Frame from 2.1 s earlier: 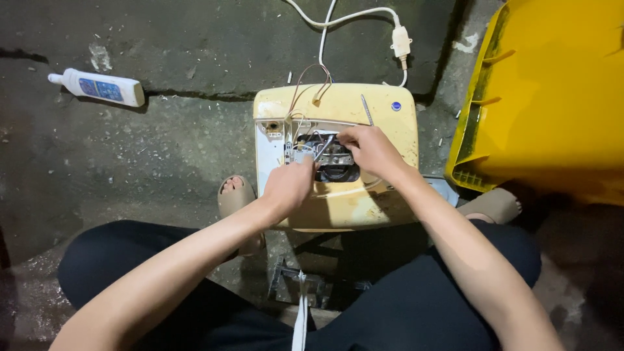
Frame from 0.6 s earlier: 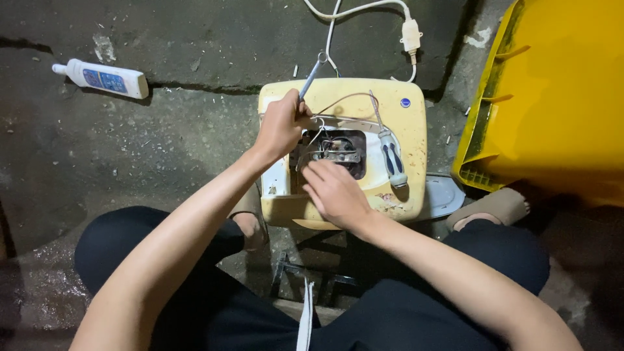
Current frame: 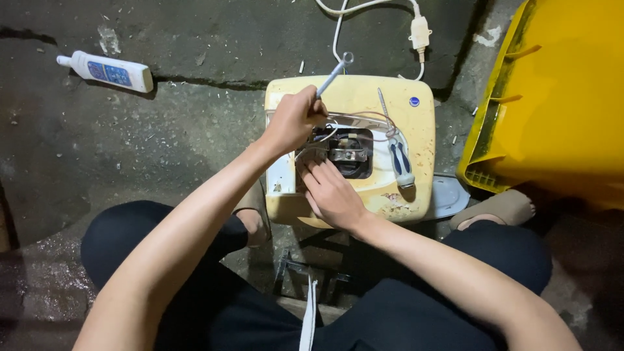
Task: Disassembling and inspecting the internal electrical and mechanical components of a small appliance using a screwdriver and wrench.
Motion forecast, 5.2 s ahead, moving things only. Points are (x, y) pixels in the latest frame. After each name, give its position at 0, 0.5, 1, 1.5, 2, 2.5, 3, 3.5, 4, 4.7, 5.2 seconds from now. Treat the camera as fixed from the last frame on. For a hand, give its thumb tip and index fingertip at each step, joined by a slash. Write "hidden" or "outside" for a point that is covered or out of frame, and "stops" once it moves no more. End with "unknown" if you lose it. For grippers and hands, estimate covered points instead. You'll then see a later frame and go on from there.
silver ring wrench: (330, 80) (325, 94) (320, 96) (316, 93) (323, 82) (330, 89) (333, 95) (331, 94) (328, 91) (330, 95) (321, 98)
left hand: (323, 121)/(318, 113) (326, 131)/(316, 124) (323, 139)/(312, 128) (325, 133)/(311, 119) (329, 123)/(319, 108) (332, 130)/(324, 119) (333, 137)/(324, 126) (328, 136)/(319, 125) (324, 135)/(316, 124) (328, 135)/(316, 127) (321, 136)/(312, 132)
right hand: (304, 187)/(302, 174) (301, 192)/(308, 185) (301, 198)/(307, 185) (312, 182)/(318, 173) (311, 175)/(313, 167) (315, 166)/(310, 162) (323, 156)/(318, 159) (320, 165)/(320, 162) (316, 165)/(317, 158) (324, 183)/(328, 176) (320, 177)/(322, 168)

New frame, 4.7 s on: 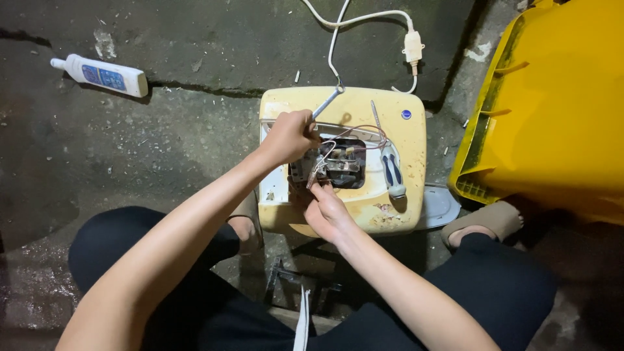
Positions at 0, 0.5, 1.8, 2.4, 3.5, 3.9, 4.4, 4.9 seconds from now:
silver ring wrench: (324, 105) (314, 108) (315, 102) (310, 125) (302, 129) (299, 133) (301, 130) (285, 141)
left hand: (321, 145)/(309, 137) (314, 146)/(305, 142) (317, 115)/(304, 135) (309, 144)/(304, 162) (299, 137)/(295, 150) (301, 144)/(298, 156) (301, 144)/(301, 157) (287, 148)/(288, 151)
right hand: (317, 191)/(321, 184) (313, 186)/(315, 176) (307, 181)/(313, 171) (307, 181)/(316, 177) (304, 178)/(315, 171) (306, 182)/(319, 175) (305, 182)/(316, 174) (307, 175)/(315, 169)

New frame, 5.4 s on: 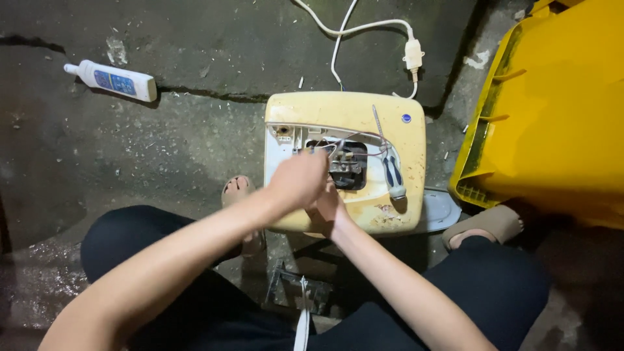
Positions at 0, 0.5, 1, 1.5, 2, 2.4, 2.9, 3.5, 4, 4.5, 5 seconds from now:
silver ring wrench: (310, 137) (331, 131) (309, 116) (313, 122) (327, 135) (330, 144) (333, 139) (334, 139) (333, 139) (323, 130) (333, 111)
grey thermostat module with wires: (308, 163) (308, 163) (307, 163) (305, 166) (314, 164) (315, 163) (314, 165) (316, 163) (316, 163) (312, 160) (319, 157)
left hand: (320, 184)/(320, 175) (322, 158)/(313, 159) (300, 171)/(293, 145) (302, 183)/(299, 150) (295, 172)/(304, 161) (298, 168)/(307, 165) (296, 167)/(305, 161) (296, 165)/(307, 160) (296, 167)/(306, 161) (300, 169)/(305, 158) (330, 131)/(323, 144)
right hand: (314, 179)/(322, 172) (306, 173)/(311, 170) (310, 183)/(320, 170) (357, 168)/(355, 163) (353, 164)/(350, 159) (357, 153)/(349, 149) (361, 152)/(349, 148) (366, 154)/(353, 148) (362, 153)/(351, 148) (367, 154)/(350, 149) (361, 155)/(352, 149)

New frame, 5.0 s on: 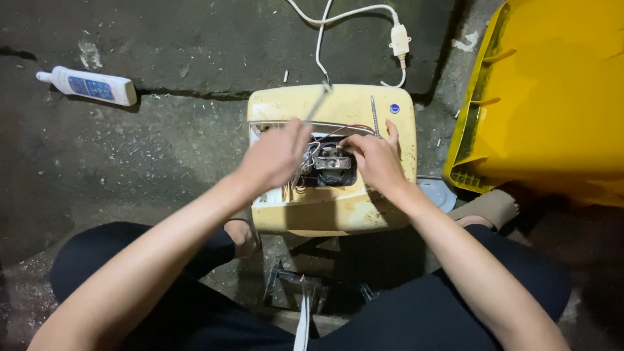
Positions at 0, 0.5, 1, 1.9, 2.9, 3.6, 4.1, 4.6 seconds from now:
silver ring wrench: (316, 107) (334, 150) (335, 142) (339, 141) (264, 120) (260, 122) (257, 123) (260, 118)
grey thermostat module with wires: (305, 162) (305, 162) (305, 162) (305, 162) (291, 161) stops
left hand: (314, 129)/(308, 143) (323, 178)/(316, 178) (322, 173)/(317, 169) (326, 180)/(329, 158) (288, 161)/(269, 149) stops
right hand: (350, 151)/(340, 145) (352, 153)/(342, 145) (352, 151)/(344, 145) (347, 151)/(343, 148) (310, 164)/(307, 152) (311, 177)/(305, 164) (309, 180)/(303, 156) (340, 140)/(340, 128)

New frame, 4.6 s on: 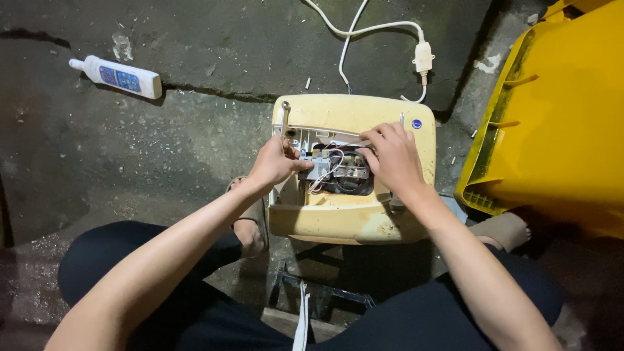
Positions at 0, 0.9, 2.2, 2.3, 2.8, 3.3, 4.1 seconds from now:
right hand: (360, 150)/(361, 138) (360, 141)/(359, 137) (333, 149)/(333, 140) (334, 151)/(335, 136) (334, 150)/(337, 135) (333, 152)/(335, 143) (322, 180)/(315, 167)

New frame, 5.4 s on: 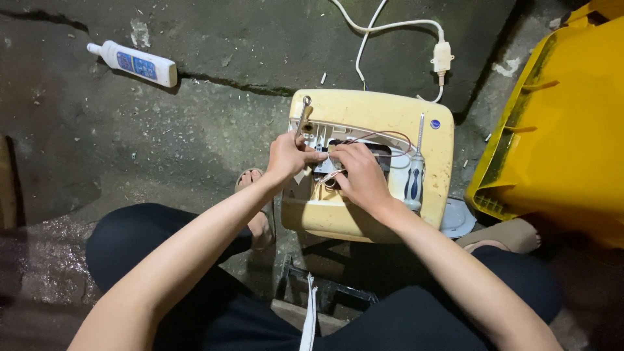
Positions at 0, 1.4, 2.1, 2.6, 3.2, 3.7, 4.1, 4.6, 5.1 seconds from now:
right hand: (335, 175)/(330, 156) (374, 177)/(377, 152) (363, 188)/(357, 175) (371, 177)/(371, 163) (377, 147)/(376, 143) (377, 169)/(375, 163) (344, 182)/(341, 172) (345, 147)/(352, 149) (329, 139)/(333, 141)

